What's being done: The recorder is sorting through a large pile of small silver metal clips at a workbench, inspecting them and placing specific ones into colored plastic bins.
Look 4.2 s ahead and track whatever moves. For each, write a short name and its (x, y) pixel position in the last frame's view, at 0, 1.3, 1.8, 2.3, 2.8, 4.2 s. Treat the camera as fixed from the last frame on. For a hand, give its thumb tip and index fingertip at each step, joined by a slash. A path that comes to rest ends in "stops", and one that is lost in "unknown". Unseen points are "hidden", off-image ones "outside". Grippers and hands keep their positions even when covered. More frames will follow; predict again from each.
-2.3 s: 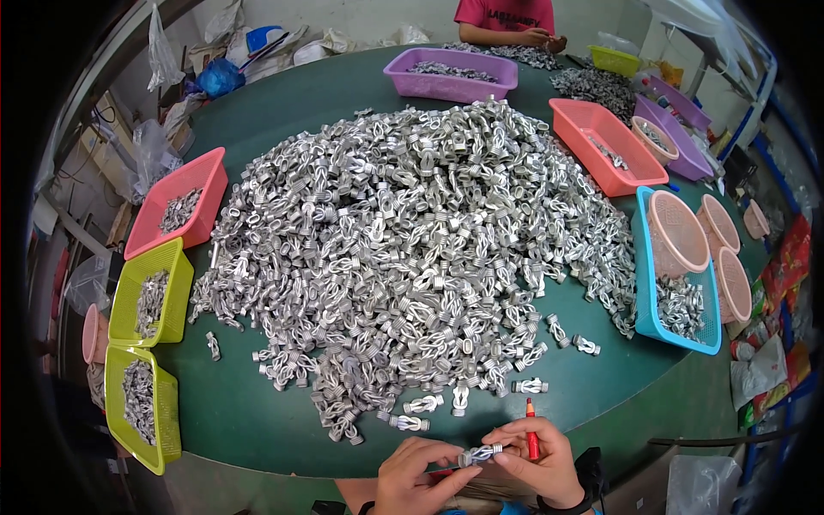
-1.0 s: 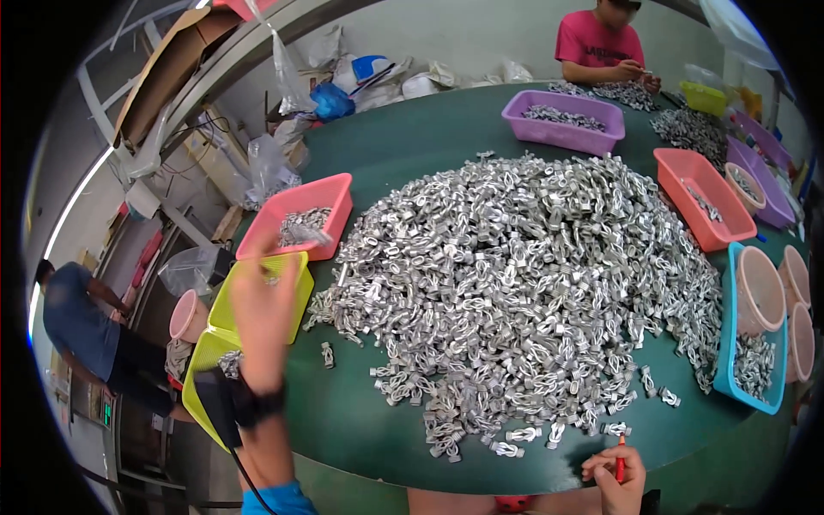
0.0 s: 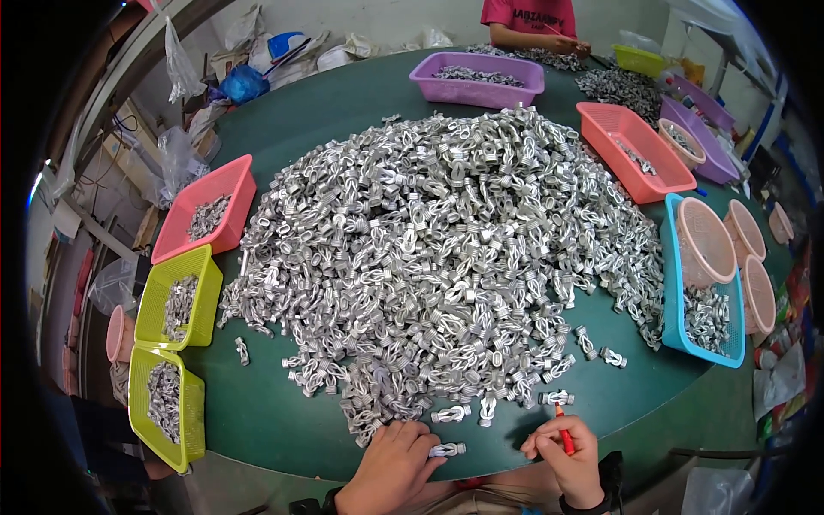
red marking pencil: (565, 434) (532, 448) (548, 446) (550, 444) (549, 438) hidden
silver metal clip: (447, 451) (488, 470) (492, 464) (494, 464) (494, 458) hidden
left hand: (447, 461)/(440, 441) (486, 486)/(486, 467) (473, 471)/(473, 455) (475, 476)/(474, 457) (472, 471)/(473, 448) (474, 457)/(470, 441)
right hand: (542, 439)/(544, 430) (507, 468)/(507, 449) (516, 473)/(521, 449) (518, 467)/(526, 443) (514, 462)/(527, 436) (494, 458)/(492, 437)

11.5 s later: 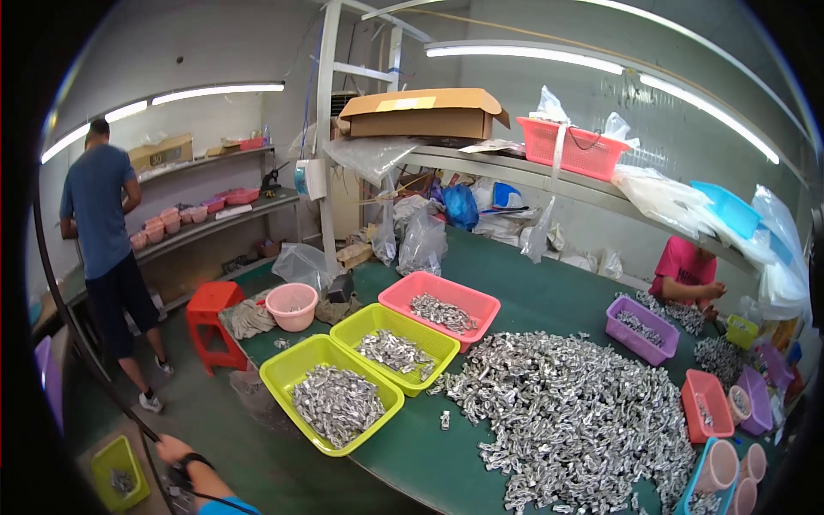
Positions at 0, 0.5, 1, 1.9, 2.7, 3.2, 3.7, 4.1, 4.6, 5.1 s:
left hand: (162, 431)/(167, 440) (352, 348)/(348, 348) (411, 380)/(403, 366) outside outside outside outside outside outside outside

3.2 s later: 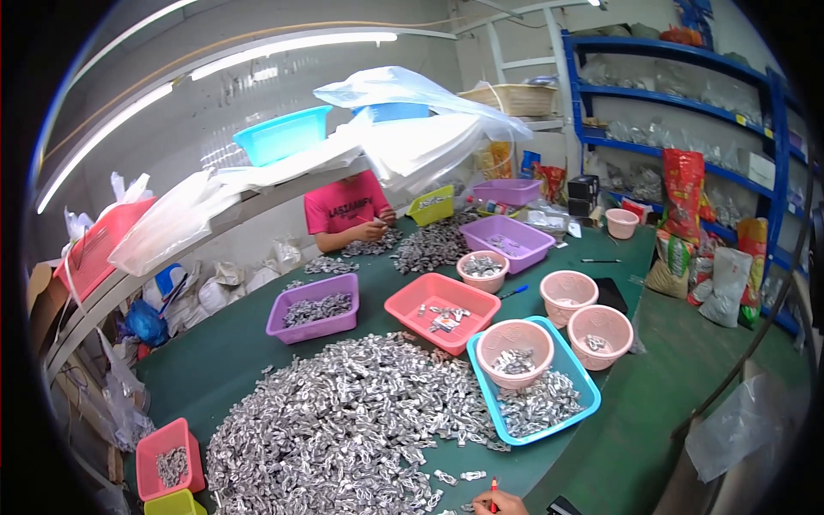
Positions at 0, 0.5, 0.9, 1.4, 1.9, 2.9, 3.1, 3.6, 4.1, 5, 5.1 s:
silver metal clip: hidden hidden hidden hidden hidden hidden outside outside outside (548, 509) (543, 510)
right hand: (479, 507)/(481, 500) outside/(479, 513) outside outside outside unknown

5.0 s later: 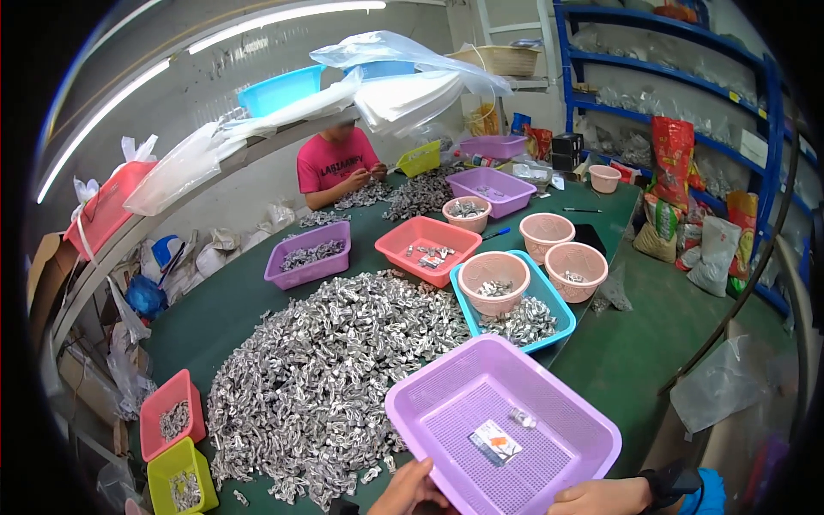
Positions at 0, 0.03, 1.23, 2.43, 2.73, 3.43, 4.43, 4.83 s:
purple plastic basket with a label: (502, 431) (498, 433) (211, 307) (183, 362) (179, 358) (140, 409) (141, 479) (141, 488)
silver metal clip: (521, 418) (517, 420) (221, 325) (196, 375) (192, 370) (155, 421) (152, 483) (152, 490)
left hand: (427, 460)/(431, 456) (425, 464)/(445, 468) (206, 345)/(211, 340) (190, 388)/(193, 386) (188, 376)/(192, 375) (154, 430)/(157, 431) (153, 471)/(157, 476) (154, 477)/(159, 482)
right hand: outside outside (473, 418)/(474, 414) (481, 394)/(483, 393) (482, 393)/(485, 391) (484, 387)/(487, 384) stops

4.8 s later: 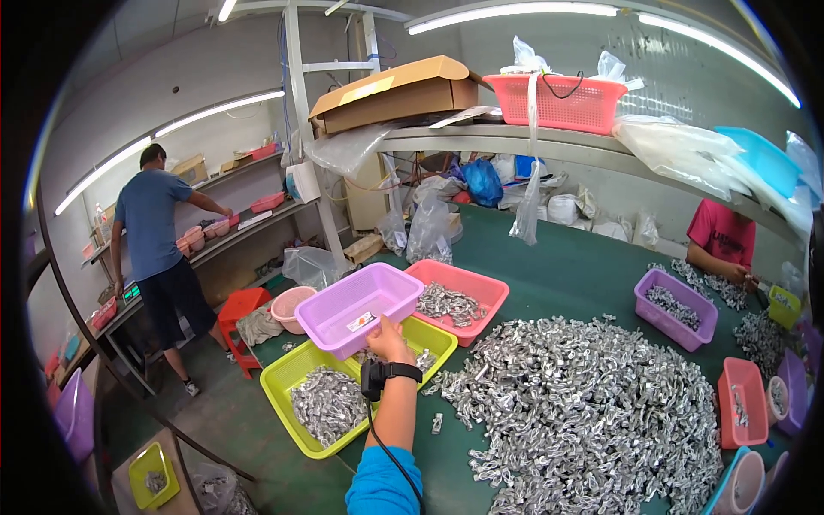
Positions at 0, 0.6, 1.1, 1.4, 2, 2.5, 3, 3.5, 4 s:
purple plastic basket with a label: (359, 310) (378, 311) stops
silver metal clip: hidden hidden (524, 514) outside outside outside hidden hidden hidden
left hand: (382, 316)/(381, 322) outside outside/(524, 507) outside outside outside (488, 409)/(480, 392) outside/(500, 511) outside

